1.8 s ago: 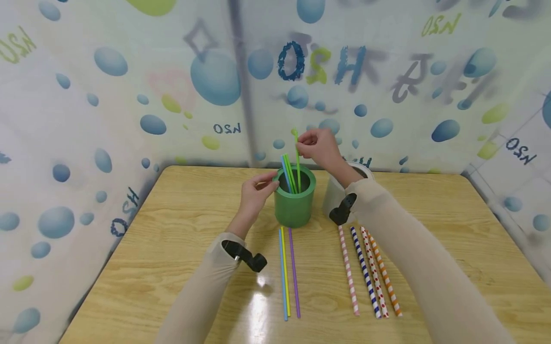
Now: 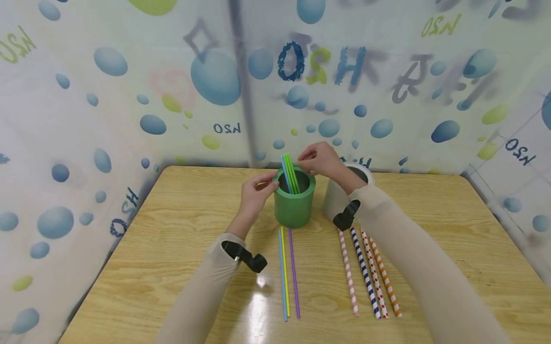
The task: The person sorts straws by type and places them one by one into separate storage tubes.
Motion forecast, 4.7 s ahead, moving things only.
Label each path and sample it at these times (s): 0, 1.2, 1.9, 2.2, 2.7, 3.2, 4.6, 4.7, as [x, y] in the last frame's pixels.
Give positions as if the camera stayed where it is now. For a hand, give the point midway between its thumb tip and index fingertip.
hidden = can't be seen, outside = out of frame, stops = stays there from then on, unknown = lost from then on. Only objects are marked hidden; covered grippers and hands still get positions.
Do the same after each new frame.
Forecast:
purple plastic straw: [294, 272] [294, 272] [294, 272] [294, 272] [294, 272] [297, 272] [310, 258] [309, 255]
right hand: [294, 163] [298, 220] [289, 238] [287, 238] [286, 238] [287, 238] [290, 226] [290, 223]

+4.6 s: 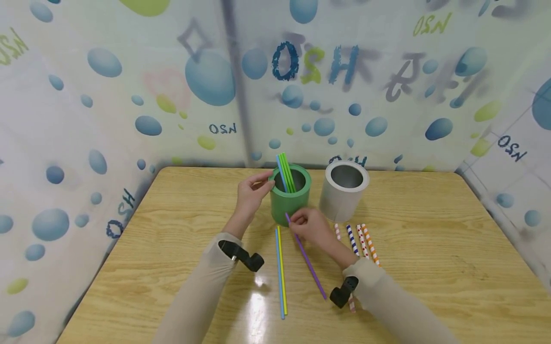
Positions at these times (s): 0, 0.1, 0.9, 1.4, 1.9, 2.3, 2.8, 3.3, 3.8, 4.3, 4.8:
purple plastic straw: [306, 256] [305, 253] [305, 213] [301, 179] [295, 143] [296, 150] [298, 164] [296, 170] [292, 171] stops
right hand: [286, 225] [286, 222] [291, 180] [289, 144] [288, 109] [289, 121] [291, 148] [289, 160] [286, 161] [291, 163] [296, 184]

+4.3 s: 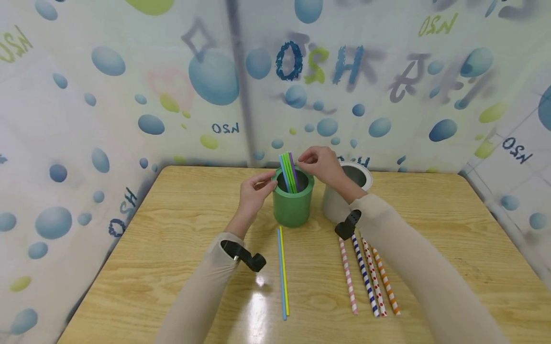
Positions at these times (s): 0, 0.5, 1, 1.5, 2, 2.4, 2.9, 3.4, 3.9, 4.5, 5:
yellow plastic straw: [285, 270] [285, 270] [285, 270] [285, 270] [285, 270] [285, 270] [285, 270] [289, 270] [296, 266] [302, 262] [305, 245]
right hand: [294, 163] [299, 184] [296, 208] [282, 233] [279, 237] [278, 237] [277, 236] [278, 238] [279, 240] [283, 233] [289, 213]

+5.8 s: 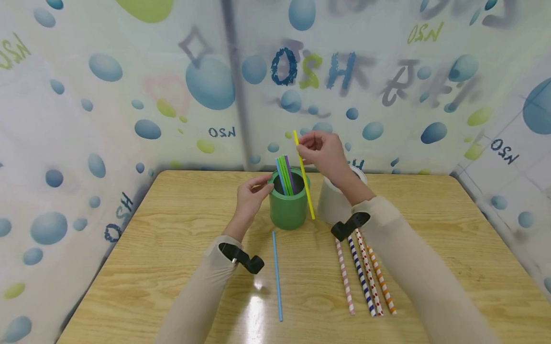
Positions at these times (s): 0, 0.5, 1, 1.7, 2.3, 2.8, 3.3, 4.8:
yellow plastic straw: [305, 176] [296, 141] [294, 160] [295, 173] stops
right hand: [293, 146] [289, 112] [286, 139] [289, 162] [286, 166] [286, 166] [291, 173] [273, 241]

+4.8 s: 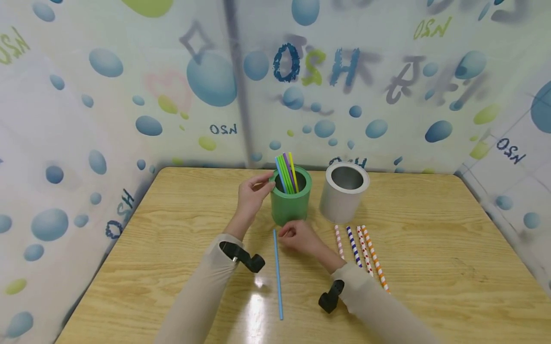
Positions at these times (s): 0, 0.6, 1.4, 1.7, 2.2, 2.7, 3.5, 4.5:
blue plastic straw: [278, 274] [278, 274] [281, 273] [284, 273] [289, 272] [290, 268] [295, 244] [300, 162]
right hand: [274, 239] [270, 241] [269, 241] [271, 242] [274, 246] [271, 238] [276, 214] [287, 131]

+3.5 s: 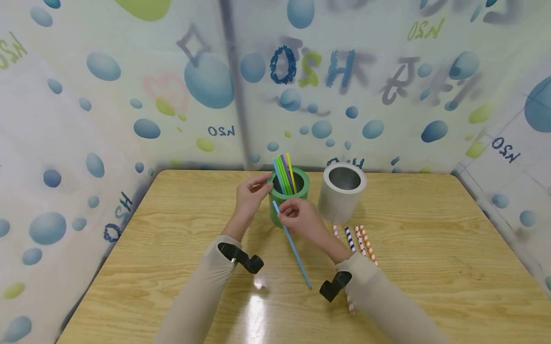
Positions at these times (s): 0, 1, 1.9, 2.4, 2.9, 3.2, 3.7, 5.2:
blue plastic straw: [293, 245] [297, 163] [293, 160] [294, 169] stops
left hand: [266, 179] [266, 180] [266, 179] [266, 179] [267, 179] [266, 179] [268, 179] [331, 170]
right hand: [274, 215] [284, 132] [285, 140] [288, 157] [288, 163] [287, 164] [290, 163] [364, 171]

